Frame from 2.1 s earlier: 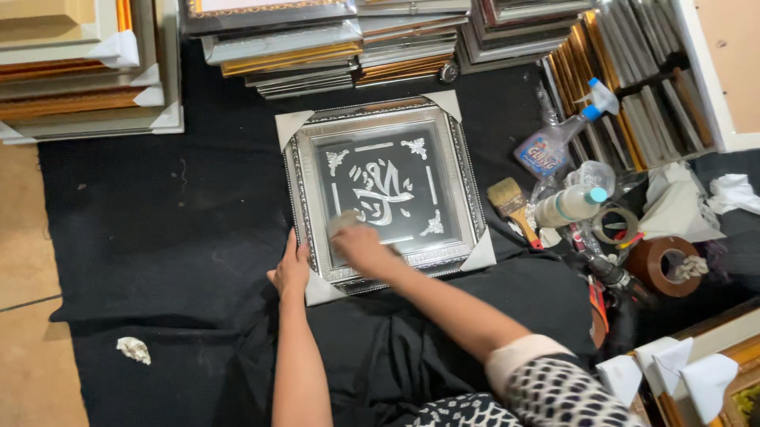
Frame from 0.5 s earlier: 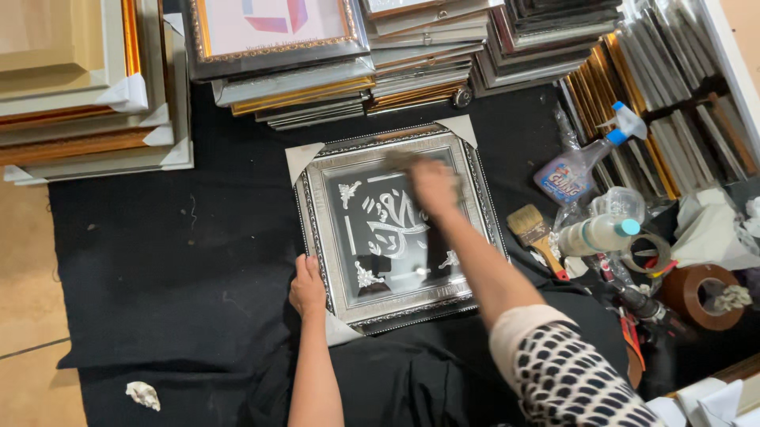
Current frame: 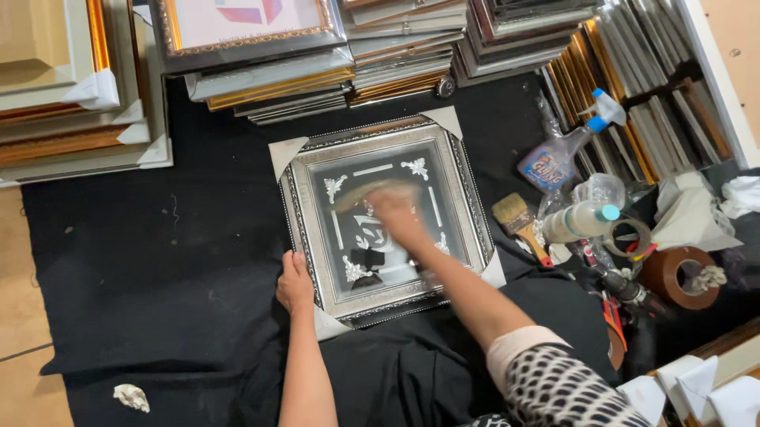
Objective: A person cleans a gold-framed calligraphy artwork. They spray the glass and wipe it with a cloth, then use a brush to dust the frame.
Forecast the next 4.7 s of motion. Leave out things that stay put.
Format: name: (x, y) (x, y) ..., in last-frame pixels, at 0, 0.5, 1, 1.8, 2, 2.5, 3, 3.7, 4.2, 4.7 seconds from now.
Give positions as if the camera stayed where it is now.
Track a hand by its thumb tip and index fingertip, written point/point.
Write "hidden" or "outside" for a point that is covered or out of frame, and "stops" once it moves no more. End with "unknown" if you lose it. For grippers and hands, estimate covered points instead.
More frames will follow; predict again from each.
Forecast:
gray-brown cleaning cloth: (374, 193) (394, 221) (339, 278) (350, 236) (311, 278) (309, 162) (301, 133) (463, 111) (471, 152) (499, 222)
left hand: (295, 254)/(293, 252) (298, 252)/(296, 250) (305, 268)/(297, 258) (271, 271)/(305, 266) (302, 265)/(301, 257) (302, 268)/(302, 261) (300, 270)/(301, 263) (297, 269)/(297, 263) (299, 268)/(298, 261) (307, 250)/(296, 230)
right hand: (375, 211)/(367, 204) (398, 231)/(392, 226) (351, 293)/(340, 282) (364, 241)/(352, 228) (321, 304)/(306, 288) (329, 167)/(310, 156) (318, 146)/(303, 144) (460, 135)/(461, 111) (476, 156)/(477, 156) (495, 257)/(491, 245)

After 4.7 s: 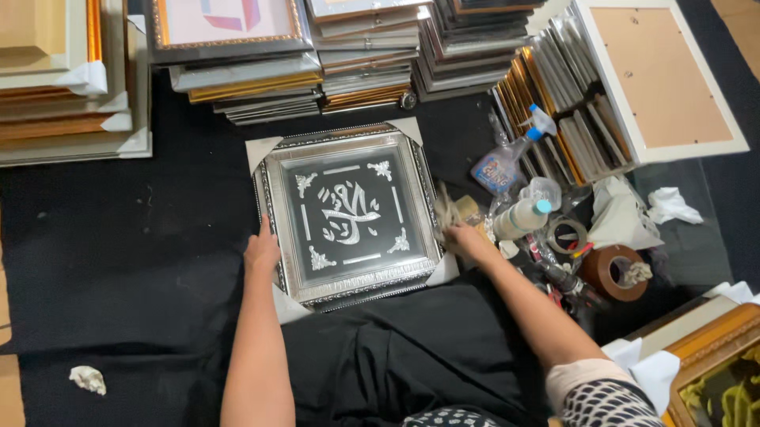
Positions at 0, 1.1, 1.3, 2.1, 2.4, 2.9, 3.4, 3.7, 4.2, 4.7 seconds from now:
silver-framed calligraphy artwork: (350, 215) (348, 214) (348, 213) (351, 214) (353, 218) (352, 217) (354, 210) (363, 223) (463, 285) (561, 328)
gray-brown cleaning cloth: (448, 211) (332, 261) (365, 260) (460, 222) (456, 222) (491, 213) (482, 222) stops
left hand: (274, 234)/(265, 217) (272, 270)/(266, 240) (273, 271)/(266, 240) (276, 271)/(269, 240) (277, 273)/(270, 244) (278, 270)/(258, 256) (260, 240)/(263, 251) (260, 257)/(259, 264) (341, 348)/(323, 301) (524, 407)/(491, 347)
right hand: (448, 247)/(445, 237) (331, 281)/(316, 274) (358, 273)/(351, 267) (459, 229)/(458, 217) (453, 230)/(453, 217) (459, 218)/(466, 215) (440, 205)/(445, 219) (457, 227)/(464, 237) (568, 340)/(562, 339) (604, 402)/(586, 391)

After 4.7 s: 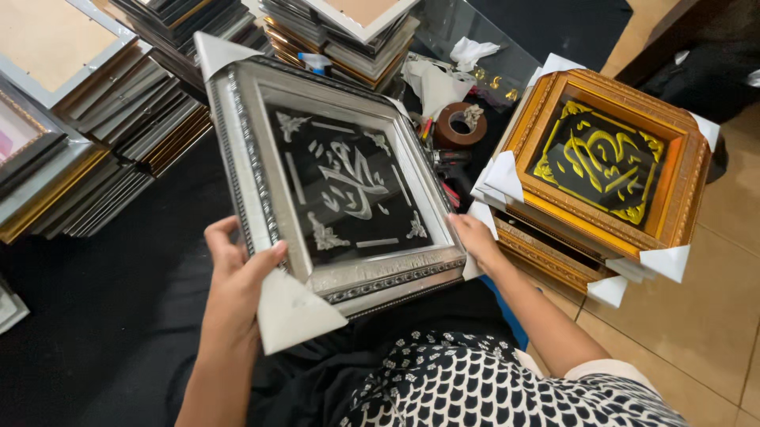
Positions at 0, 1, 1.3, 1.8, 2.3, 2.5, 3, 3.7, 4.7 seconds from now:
silver-framed calligraphy artwork: (344, 184) (445, 111) (516, 98) (609, 103) (644, 103) (647, 111) (645, 114) (641, 118) (629, 122)
left hand: (281, 243)/(247, 225) (387, 182)/(384, 185) (417, 185)/(417, 203) (476, 151)/(446, 162) (554, 104)/(507, 96) (568, 109)/(523, 101) (569, 113)/(525, 108) (566, 117)/(526, 114) (555, 128)/(516, 117)
right hand: (449, 213)/(449, 218) (510, 175)/(528, 168) (633, 162)/(667, 144) (709, 196)/(702, 193) (648, 226)/(639, 224) (654, 231)/(638, 229) (649, 228)/(636, 229) (643, 234)/(633, 242) (633, 240)/(603, 262)

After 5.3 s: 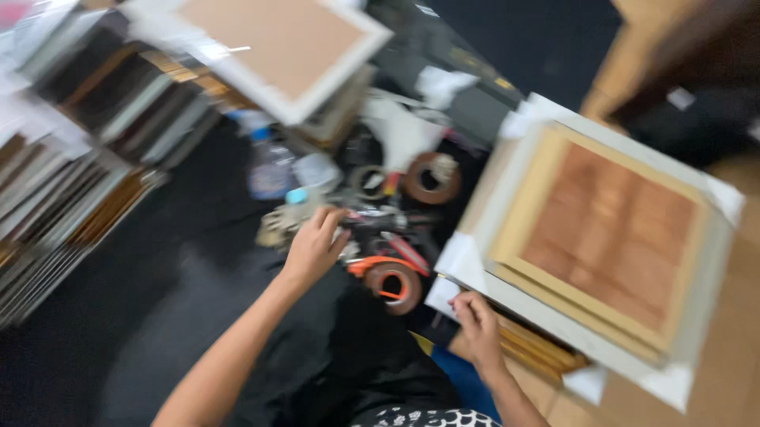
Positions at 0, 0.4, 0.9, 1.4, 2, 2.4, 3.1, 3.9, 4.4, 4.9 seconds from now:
gold-framed calligraphy artwork: hidden outside outside outside outside outside outside outside (149, 328) (166, 302)
left hand: (347, 233)/(347, 214) (202, 373)/(196, 364) outside/(111, 418) outside/(40, 426) outside outside outside outside outside/(119, 403) (146, 388)/(157, 371)
right hand: (459, 302)/(454, 309) (356, 263)/(351, 270) (167, 340)/(168, 345) (23, 335)/(30, 332) outside outside outside outside (144, 343)/(104, 358) (125, 213)/(156, 190)

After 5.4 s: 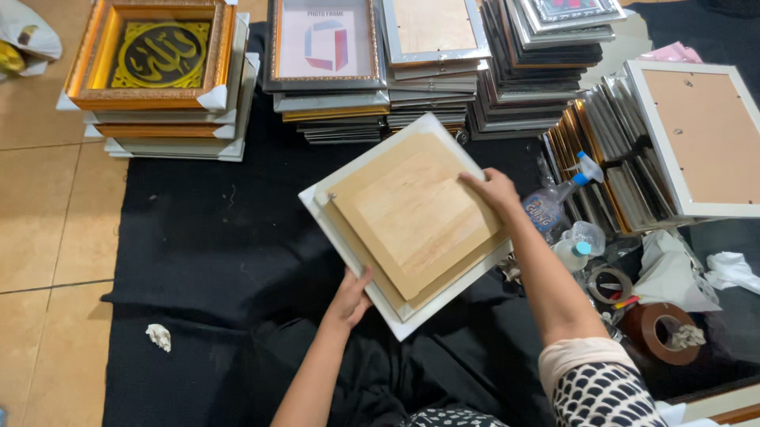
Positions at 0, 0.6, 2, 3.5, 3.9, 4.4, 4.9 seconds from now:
gold-framed calligraphy artwork: (412, 218) (425, 169) (417, 181) (407, 218) (403, 219) (411, 210) (421, 209)
left hand: (372, 261)/(364, 251) (352, 187)/(339, 182) (325, 152)/(328, 170) (350, 267)/(339, 267) (344, 270)/(328, 250) (345, 237)/(336, 219) (355, 239)/(344, 220)
right hand: (456, 176)/(474, 177) (473, 185)/(489, 168) (505, 140)/(500, 157) (471, 262)/(473, 257) (466, 265)/(470, 264) (462, 235)/(462, 215) (467, 237)/(468, 214)

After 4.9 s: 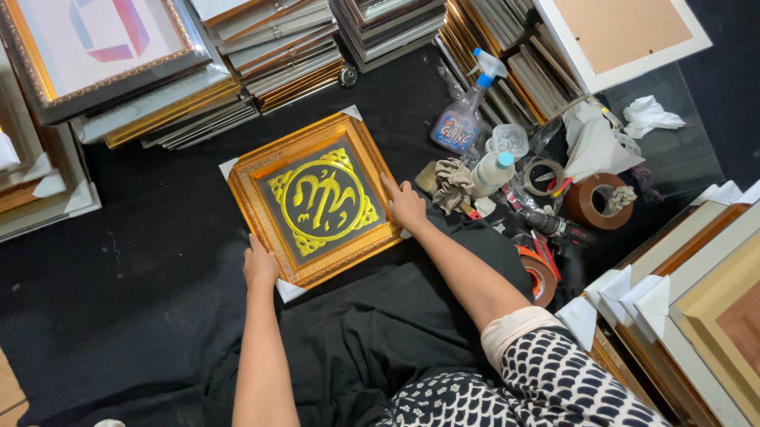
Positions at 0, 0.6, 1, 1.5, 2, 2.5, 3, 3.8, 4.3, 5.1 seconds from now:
gray-brown cleaning cloth: (451, 184) (451, 184) (451, 184) (451, 184) (451, 184) (454, 202) (426, 151) stops
gold-framed calligraphy artwork: (321, 202) (318, 207) (316, 214) (318, 219) (323, 222) (325, 220) (324, 223) (316, 225) stops
spray bottle with blue nozzle: (462, 115) (462, 115) (458, 131) (432, 179) (475, 130) stops
paintbrush with red-tipped wooden handle: (432, 181) (432, 181) (432, 181) (432, 181) (432, 181) (432, 181) (452, 196) (319, 230) (305, 281) (432, 237)
left hand: (271, 252)/(250, 236) (269, 259)/(250, 241) (268, 267)/(249, 248) (271, 268)/(252, 250) (273, 271)/(254, 254) (274, 269)/(255, 252) (275, 270)/(257, 253) (251, 274)/(250, 272) (216, 298)/(269, 281) (231, 294)/(270, 278)
right hand: (390, 200)/(382, 174) (462, 125)/(489, 110) (464, 98)/(479, 101) (433, 114)/(447, 118) (474, 105)/(492, 113) (453, 187)/(451, 181) (466, 203)/(470, 204) (352, 229)/(353, 214) (300, 292)/(300, 284) (429, 232)/(429, 231)

